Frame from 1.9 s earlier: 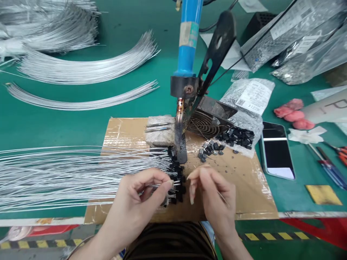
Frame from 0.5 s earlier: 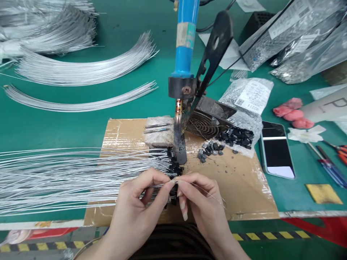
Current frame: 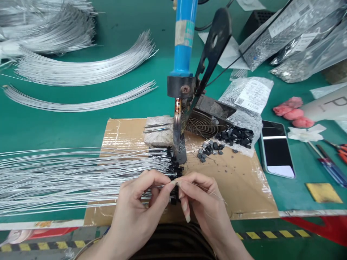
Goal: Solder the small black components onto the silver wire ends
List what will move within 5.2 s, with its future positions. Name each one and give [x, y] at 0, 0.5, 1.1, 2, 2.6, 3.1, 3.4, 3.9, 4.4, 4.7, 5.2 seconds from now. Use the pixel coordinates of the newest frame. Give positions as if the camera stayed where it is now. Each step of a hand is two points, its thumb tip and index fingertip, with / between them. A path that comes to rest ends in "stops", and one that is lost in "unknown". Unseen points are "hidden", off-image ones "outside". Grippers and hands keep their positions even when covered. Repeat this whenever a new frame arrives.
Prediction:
thin solder wire: [208, 192] [207, 192] [208, 194] [207, 194] [206, 189] [207, 191] [206, 191] [222, 190] [232, 191] [238, 190] [216, 192]
small black component: hidden hidden hidden hidden hidden hidden hidden hidden [199, 156] [204, 165] [178, 179]
left hand: [170, 183]/[173, 195] [169, 181]/[173, 189] [170, 179]/[172, 187] [168, 181]/[172, 189] [169, 182]/[172, 189] [169, 181]/[173, 188] [169, 181]/[173, 187] [166, 178]/[167, 186] [167, 177]/[169, 182] [166, 177]/[166, 183] [171, 180]/[171, 186]
right hand: [182, 182]/[180, 190] [182, 180]/[177, 185] [182, 179]/[176, 183] [179, 181]/[176, 183] [181, 181]/[178, 187] [182, 180]/[178, 183] [182, 180]/[178, 183] [195, 169]/[192, 167] [202, 160]/[203, 162] [202, 164]/[204, 164] [184, 175]/[181, 176]

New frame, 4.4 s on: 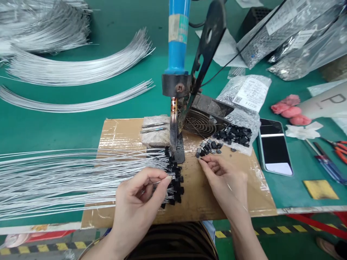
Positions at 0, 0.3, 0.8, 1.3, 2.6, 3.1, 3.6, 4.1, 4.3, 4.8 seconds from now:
thin solder wire: [230, 190] [236, 190] [214, 192] [212, 194] [202, 189] [204, 187] [204, 187] [204, 187] [204, 188] [203, 190]
silver wire lead: [153, 183] [153, 182] [154, 183] [154, 183] [154, 163] stops
small black component: [198, 155] [203, 165] [176, 180] [176, 181] [172, 160] stops
left hand: [165, 178]/[167, 182] [164, 178]/[164, 183] [169, 181]/[169, 187] [170, 180]/[172, 187] [168, 160]/[168, 165] [169, 157]/[168, 162] stops
right hand: [200, 159]/[202, 161] [200, 164]/[203, 163] [182, 175]/[179, 177] [178, 176]/[176, 178] [184, 172]/[188, 180] [186, 167]/[190, 176] [186, 167]/[190, 177] stops

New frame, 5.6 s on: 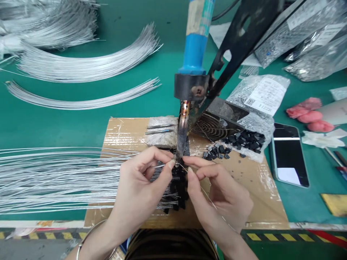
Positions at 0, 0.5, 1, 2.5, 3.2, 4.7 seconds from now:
thin solder wire: [211, 203] [211, 203] [212, 205] [209, 205] [209, 206] [262, 191]
left hand: [172, 163]/[173, 169] [173, 163]/[173, 168] [173, 163]/[174, 169] [172, 165]/[174, 171] [171, 165]/[174, 171] [127, 101]/[124, 93]
right hand: [189, 176]/[192, 185] [189, 175]/[192, 183] [190, 176]/[192, 184] [188, 174]/[188, 180] [188, 172]/[187, 177] [243, 160]/[242, 166]

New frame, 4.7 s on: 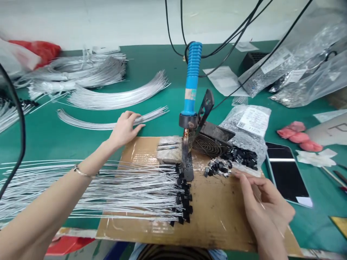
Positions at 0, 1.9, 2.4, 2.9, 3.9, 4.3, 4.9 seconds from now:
thin solder wire: [262, 206] hidden [210, 214] [206, 215] [211, 207] stops
silver wire lead: hidden [91, 162] [133, 194] [147, 196] [164, 194] [164, 194] [166, 196]
left hand: [144, 123]/[142, 117] [137, 177]/[134, 182] [155, 193]/[151, 204] [165, 201]/[166, 201] [179, 193]/[178, 200] [180, 193]/[179, 202] [183, 195]/[180, 205]
right hand: [241, 175]/[242, 181] [229, 191]/[221, 196] [182, 197]/[187, 207] [183, 199]/[188, 214] [188, 193]/[182, 193] [186, 195]/[182, 193] [187, 195]/[184, 200]

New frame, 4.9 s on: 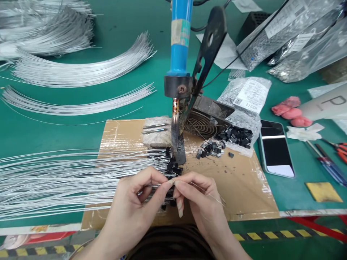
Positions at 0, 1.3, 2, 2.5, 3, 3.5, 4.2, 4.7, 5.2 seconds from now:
thin solder wire: [205, 192] [206, 196] [205, 196] [205, 194] [206, 191] [205, 196] [224, 197] [221, 199] [220, 199]
left hand: [172, 182]/[170, 193] [172, 179]/[171, 193] [168, 178]/[170, 189] [166, 182]/[169, 189] [167, 181]/[170, 190] [168, 180]/[171, 187] [164, 178]/[166, 182] stops
right hand: [177, 182]/[174, 188] [182, 180]/[173, 182] [177, 182]/[174, 181] [178, 183]/[175, 187] [179, 181]/[175, 186] [180, 179]/[176, 182] [200, 158]/[198, 155] stops

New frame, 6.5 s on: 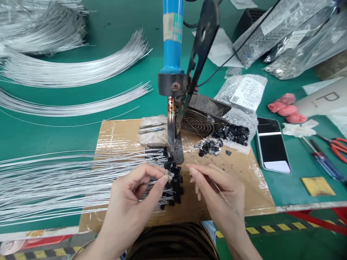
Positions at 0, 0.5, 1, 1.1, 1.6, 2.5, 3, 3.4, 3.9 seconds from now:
thin solder wire: [221, 194] [208, 194] [208, 194] [208, 194] [198, 182] [202, 190] stops
silver wire lead: [149, 182] [152, 184] [152, 184] [153, 183] [153, 177] [153, 163] stops
small black component: [170, 177] [174, 182] [174, 181] [174, 181] [173, 175] [170, 160] stops
left hand: [165, 177]/[166, 184] [170, 179]/[172, 187] [171, 178]/[173, 186] [171, 178]/[172, 186] [170, 174]/[170, 180] [167, 160]/[167, 166] [167, 157]/[167, 162] stops
right hand: [192, 171]/[186, 167] [177, 178]/[173, 177] [178, 177]/[174, 177] [179, 177]/[173, 177] [202, 172]/[188, 159] [184, 171]/[188, 180] [184, 167]/[189, 177] stops

